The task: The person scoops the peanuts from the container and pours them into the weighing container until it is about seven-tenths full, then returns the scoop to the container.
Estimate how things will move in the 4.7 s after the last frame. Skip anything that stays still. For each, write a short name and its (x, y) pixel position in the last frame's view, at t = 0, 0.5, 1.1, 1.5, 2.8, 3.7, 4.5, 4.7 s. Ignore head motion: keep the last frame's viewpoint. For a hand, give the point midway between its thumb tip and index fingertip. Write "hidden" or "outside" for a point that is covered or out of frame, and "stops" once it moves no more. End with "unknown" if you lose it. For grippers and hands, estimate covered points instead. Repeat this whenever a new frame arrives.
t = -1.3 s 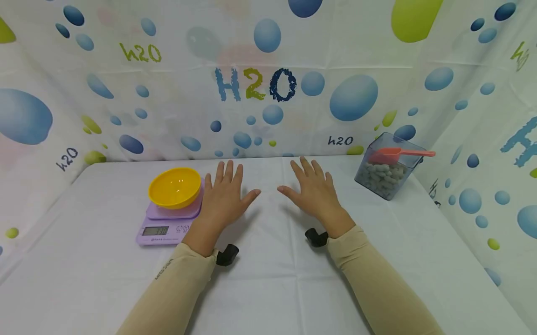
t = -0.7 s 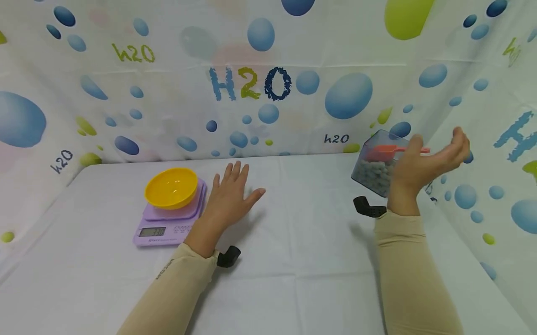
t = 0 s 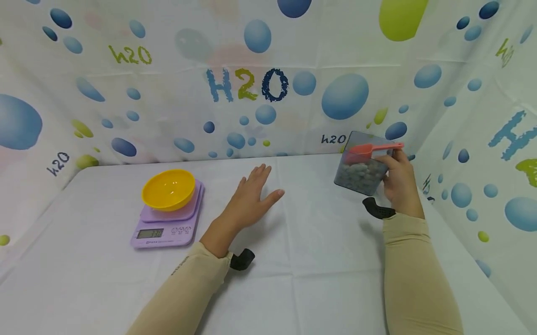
clear blue-gray plastic container: (363, 165) (306, 179) (283, 190) stops
pink plastic scoop: (364, 152) (304, 164) (277, 174) (276, 175) (288, 178) (279, 177) (288, 170) (287, 169)
scoopful of peanuts: hidden hidden hidden hidden hidden (270, 182) (279, 172) (279, 171)
right hand: (376, 147) (316, 157) (291, 162) (286, 168) (290, 177) (282, 179) (296, 170) (297, 169)

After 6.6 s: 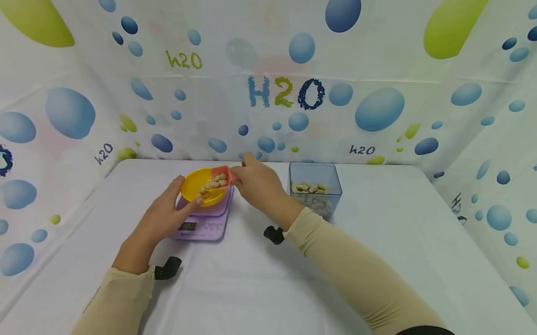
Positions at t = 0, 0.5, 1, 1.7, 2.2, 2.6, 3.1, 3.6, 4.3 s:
pink plastic scoop: (222, 176) (227, 175) (225, 174) (272, 168) (321, 163) (331, 173) (323, 177) (312, 182) (314, 185)
right hand: (223, 178) (228, 171) (228, 169) (274, 169) (326, 166) (333, 175) (326, 171) (313, 180) (314, 187)

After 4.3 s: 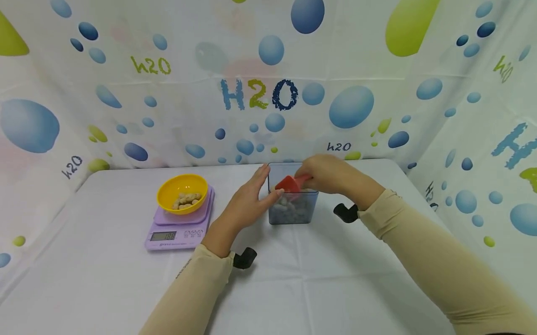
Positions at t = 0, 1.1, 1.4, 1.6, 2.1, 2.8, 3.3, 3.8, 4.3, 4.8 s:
pink plastic scoop: (291, 184) (291, 178) (294, 177) (297, 174) (300, 172) (300, 171) (282, 165) (236, 170) (205, 178) (197, 187)
scoopful of peanuts: hidden (277, 182) (279, 182) (282, 177) (287, 174) (286, 171) (267, 166) (219, 172) (190, 181) (190, 194)
right hand: (291, 186) (294, 176) (298, 176) (302, 174) (305, 173) (306, 170) (288, 165) (242, 169) (211, 178) (199, 187)

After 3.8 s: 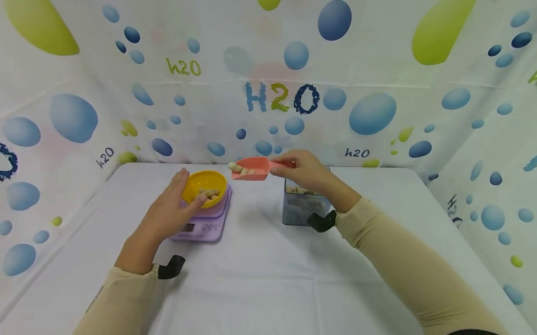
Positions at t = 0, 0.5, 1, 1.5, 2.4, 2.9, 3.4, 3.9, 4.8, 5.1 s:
pink plastic scoop: (256, 168) (226, 175) (218, 183) (221, 182) (303, 163) (319, 172) (311, 180) (309, 188) (305, 190) (305, 189)
scoopful of peanuts: (240, 169) (212, 177) (211, 189) hidden hidden hidden hidden hidden hidden hidden
right hand: (262, 168) (232, 175) (220, 183) (222, 180) (309, 164) (324, 172) (311, 175) (309, 187) stops

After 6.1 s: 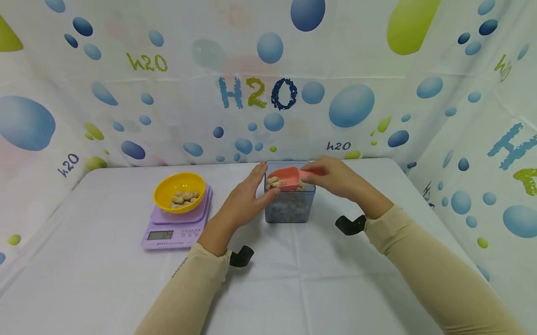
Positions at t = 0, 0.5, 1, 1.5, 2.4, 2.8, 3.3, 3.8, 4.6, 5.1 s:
pink plastic scoop: (289, 177) (302, 169) (303, 164) (273, 160) (202, 176) (197, 182) (211, 172) (288, 158) (297, 183) (296, 185)
scoopful of peanuts: (274, 181) (286, 171) (288, 167) (256, 163) (189, 181) (190, 190) hidden hidden hidden hidden
right hand: (295, 175) (307, 167) (308, 163) (279, 158) (205, 175) (198, 180) (214, 171) (294, 159) (297, 180) (295, 185)

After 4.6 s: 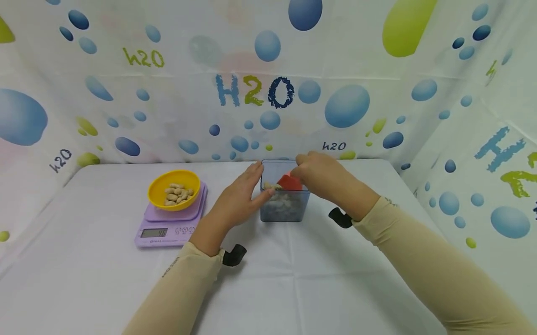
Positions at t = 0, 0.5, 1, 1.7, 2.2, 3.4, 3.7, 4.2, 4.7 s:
pink plastic scoop: (290, 182) (289, 184) (283, 187) (282, 185) (288, 177) (282, 181) (285, 178) (298, 176) (287, 162)
scoopful of peanuts: hidden hidden hidden hidden hidden (271, 186) (273, 182) (285, 176) (273, 164)
right hand: (291, 179) (289, 184) (282, 186) (283, 183) (289, 176) (282, 182) (290, 177) (304, 173) (293, 161)

